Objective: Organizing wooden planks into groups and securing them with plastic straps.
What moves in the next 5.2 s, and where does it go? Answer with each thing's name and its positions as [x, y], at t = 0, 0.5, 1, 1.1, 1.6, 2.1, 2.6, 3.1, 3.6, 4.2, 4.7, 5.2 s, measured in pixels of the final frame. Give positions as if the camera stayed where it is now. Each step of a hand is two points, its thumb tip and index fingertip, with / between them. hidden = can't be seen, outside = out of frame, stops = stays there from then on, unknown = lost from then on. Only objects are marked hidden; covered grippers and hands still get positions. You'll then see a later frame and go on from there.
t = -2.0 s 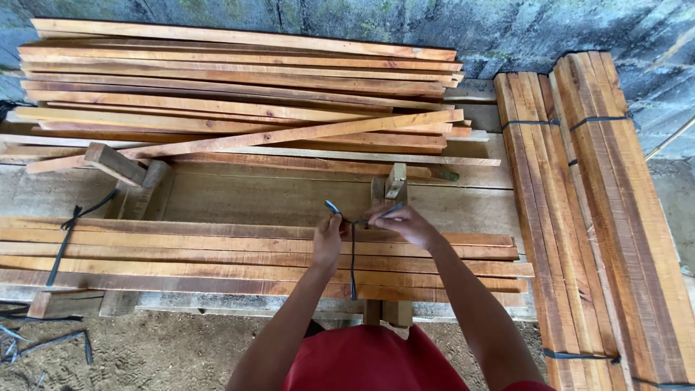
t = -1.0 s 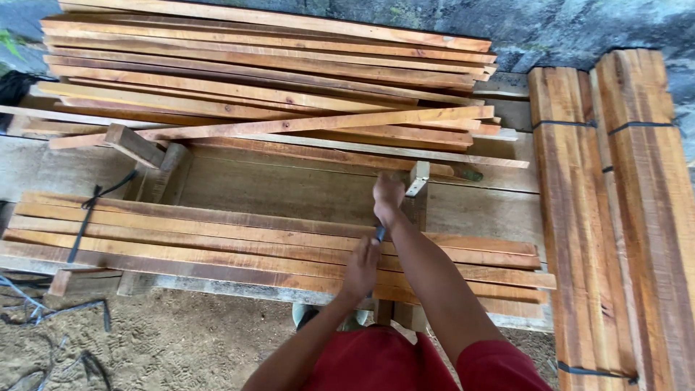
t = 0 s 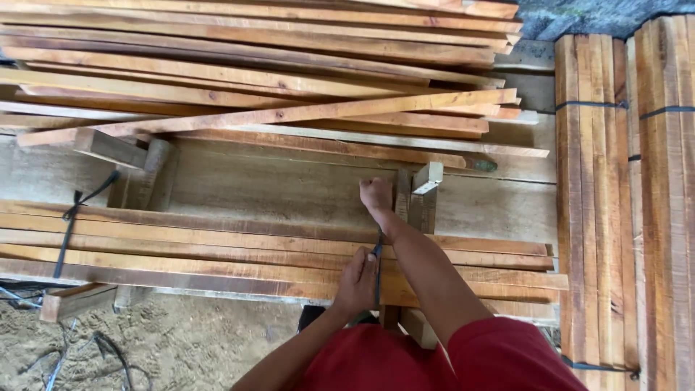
black plastic strap: [378, 255] [377, 240] [381, 253] [381, 256] [378, 253] [376, 242] [373, 253] [379, 249] [379, 256] [383, 261] [382, 256] [379, 253]
left hand: [366, 252]/[377, 269] [370, 267]/[367, 246] [376, 225]/[383, 244] [378, 228]/[390, 244] [370, 243]/[384, 261] [368, 239]/[383, 246] [366, 247]/[377, 253] [376, 241]/[386, 253] [371, 246]/[382, 256] [372, 197]/[368, 218] [379, 223]/[369, 234] [379, 212]/[380, 225]
right hand: [364, 183]/[365, 195] [370, 190]/[369, 196] [395, 183]/[395, 192] [388, 179]/[396, 188] [364, 185]/[371, 196] [362, 184]/[362, 198] [365, 182]/[367, 197] [360, 189]/[362, 207] [383, 174]/[379, 195] [394, 251]/[385, 239] [385, 249]/[378, 229] [401, 236]/[390, 231]

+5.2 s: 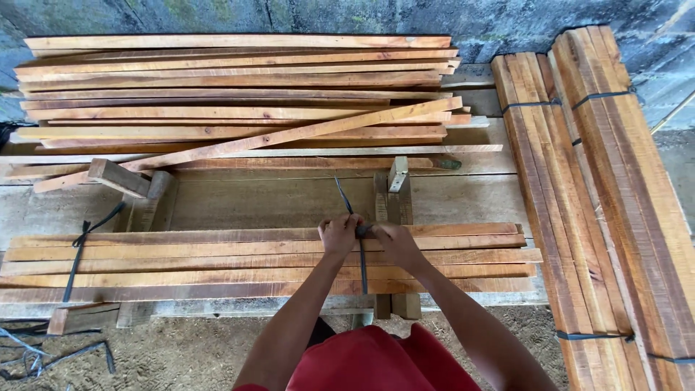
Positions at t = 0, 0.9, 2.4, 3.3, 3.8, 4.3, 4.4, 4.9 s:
left hand: [357, 212]/[360, 225] [370, 220]/[365, 218] [359, 231]/[355, 234] [360, 230]/[355, 234] [361, 229]/[347, 232] [358, 227]/[351, 229] stops
right hand: [378, 227]/[369, 227] [356, 179]/[356, 172] [369, 228]/[360, 216] [368, 231]/[364, 226] [364, 226]/[364, 233] [362, 222]/[368, 221] stops

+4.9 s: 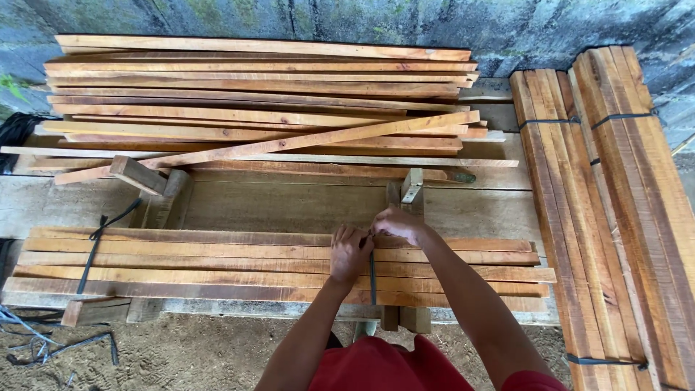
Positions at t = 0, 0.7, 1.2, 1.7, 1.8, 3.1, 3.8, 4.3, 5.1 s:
bundle of wooden planks: [277, 266] [277, 266] [277, 266] [272, 270] [263, 271] [263, 270] [269, 217] [261, 214] [266, 196]
left hand: [371, 236]/[367, 238] [371, 247]/[368, 256] [369, 256]/[364, 255] [280, 264]/[274, 235] [268, 264]/[264, 234] [185, 293]/[208, 259] [184, 223]/[196, 191] [180, 228]/[180, 198] [192, 209]/[186, 181]
right hand: [375, 232]/[375, 232] [361, 210]/[365, 213] [372, 211]/[373, 214] [280, 245]/[296, 228] [278, 252]/[291, 225] [367, 303]/[348, 261] [360, 234]/[368, 199] [362, 230]/[367, 202] [356, 216]/[364, 185]

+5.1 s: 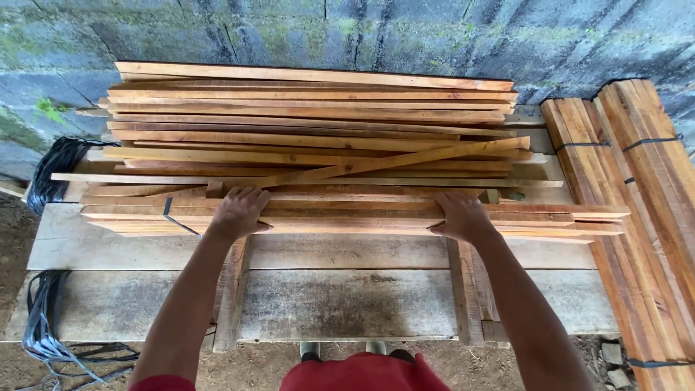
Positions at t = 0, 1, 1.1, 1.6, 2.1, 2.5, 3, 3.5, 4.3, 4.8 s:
bundle of wooden planks: [350, 213] [346, 208] [347, 206] [353, 211] [361, 208] [360, 208] [365, 204] [345, 212] [347, 212] [352, 213]
black plastic strap: hidden [467, 207] [466, 209] [460, 218] [454, 227] [453, 225] [455, 223] [449, 219] [442, 213] [443, 213]
left hand: [267, 227]/[265, 199] [316, 220]/[320, 191] [290, 218]/[291, 189] [257, 224]/[253, 196] [273, 186]/[258, 197] [270, 186]/[263, 190] [270, 185]/[264, 185] [396, 206]/[378, 195] [429, 224]/[431, 194] [432, 223]/[431, 196]
right hand: [431, 231]/[437, 202] [399, 222]/[400, 195] [428, 219]/[430, 195] [454, 227]/[458, 200] [453, 199]/[464, 196] [461, 193]/[467, 197] [464, 194]/[470, 197] [454, 233]/[451, 194] [529, 228]/[527, 204] [531, 224]/[527, 202]

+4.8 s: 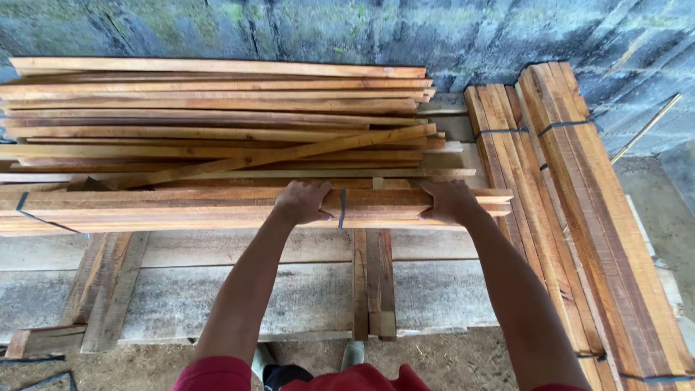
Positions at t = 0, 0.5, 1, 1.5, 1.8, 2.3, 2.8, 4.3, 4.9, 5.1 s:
bundle of wooden planks: [223, 210] [227, 207] [237, 208] [244, 212] [238, 210] [236, 208] [238, 203] [196, 221] [211, 210] [225, 210]
black plastic strap: [342, 207] [346, 204] [357, 199] [349, 204] [343, 206] [343, 204] [344, 198] [254, 221] [266, 204] [284, 204]
left hand: [325, 218]/[326, 190] [328, 217]/[329, 187] [263, 219]/[270, 188] [178, 226]/[173, 194] [178, 223]/[170, 197] [177, 226]/[168, 196] [186, 218]/[181, 187] outside outside/[5, 197] [12, 205]/[30, 203]
right hand: [423, 215]/[423, 193] [423, 218]/[425, 190] [299, 230]/[303, 187] [281, 222]/[291, 191] [279, 225]/[286, 189] [279, 225]/[287, 185] [274, 215]/[278, 187] [69, 240]/[42, 190] [52, 223]/[66, 196] [47, 224]/[62, 198]

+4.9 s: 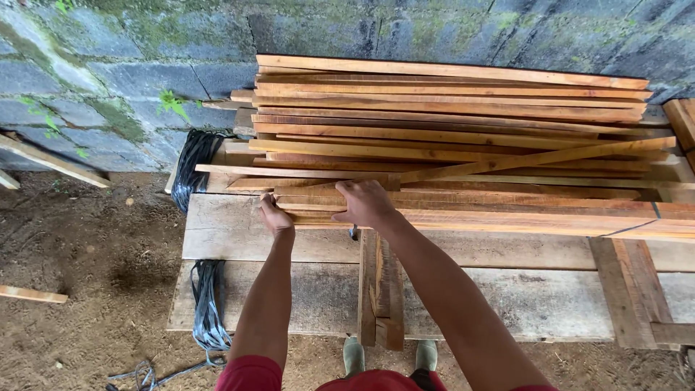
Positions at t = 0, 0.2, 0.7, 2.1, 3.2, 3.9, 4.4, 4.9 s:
bundle of wooden planks: [521, 215] [520, 214] [530, 218] [515, 214] [521, 257] [527, 261] [511, 252] [518, 254]
black plastic strap: [656, 215] [654, 215] [669, 221] [653, 212] [674, 265] [667, 252] [625, 255] [634, 263]
left hand: [266, 191]/[275, 190] [267, 197]/[274, 196] [269, 199]/[273, 194] [445, 223]/[445, 194] [458, 265]/[460, 248] [453, 262]/[455, 223] [446, 250]/[442, 225] [510, 261]/[508, 237]
right hand: [336, 218]/[344, 193] [335, 218]/[344, 194] [337, 214]/[339, 189] [581, 231]/[587, 185] [582, 269]/[601, 252] [594, 273]/[601, 232] [558, 263]/[566, 227] [524, 262]/[521, 234]

